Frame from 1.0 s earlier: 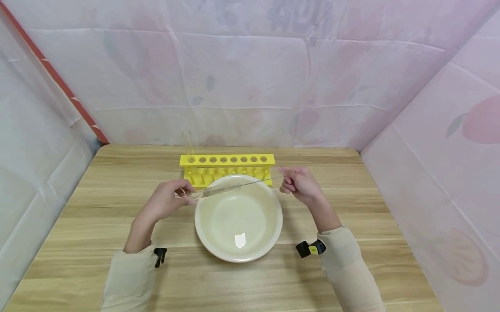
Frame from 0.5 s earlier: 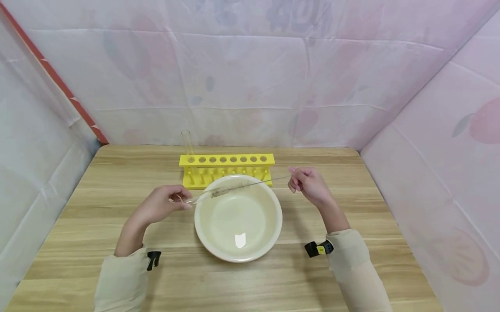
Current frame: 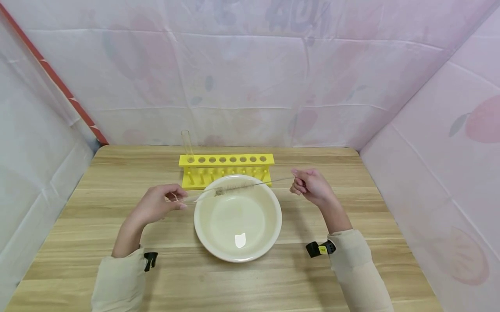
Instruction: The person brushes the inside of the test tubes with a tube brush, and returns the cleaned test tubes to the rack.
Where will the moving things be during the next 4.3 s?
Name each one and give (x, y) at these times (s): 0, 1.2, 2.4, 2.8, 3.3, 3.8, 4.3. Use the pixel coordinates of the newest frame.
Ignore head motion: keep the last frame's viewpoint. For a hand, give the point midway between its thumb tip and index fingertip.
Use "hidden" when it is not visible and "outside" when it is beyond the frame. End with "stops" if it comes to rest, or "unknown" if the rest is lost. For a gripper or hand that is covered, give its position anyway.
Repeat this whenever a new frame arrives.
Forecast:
clear glass test tube: (177, 201) (178, 199) (177, 198) (177, 197) (179, 197) (182, 196) (186, 195)
wire-handled tube brush: (265, 183) (276, 187) (270, 189) (270, 187) (269, 186) (262, 185) (259, 182)
right hand: (308, 179) (313, 185) (307, 186) (306, 184) (304, 182) (299, 183) (297, 178)

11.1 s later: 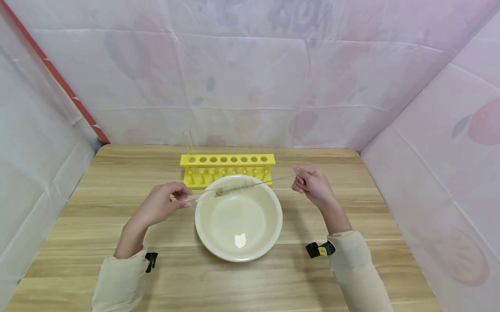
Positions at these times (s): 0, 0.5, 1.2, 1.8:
clear glass test tube: (177, 199) (167, 197) (175, 181) (190, 153)
wire-handled tube brush: (266, 182) (283, 176) (281, 189) (275, 198)
left hand: (196, 202) (178, 200) (180, 180) (200, 151)
right hand: (309, 177) (323, 176) (320, 187) (311, 195)

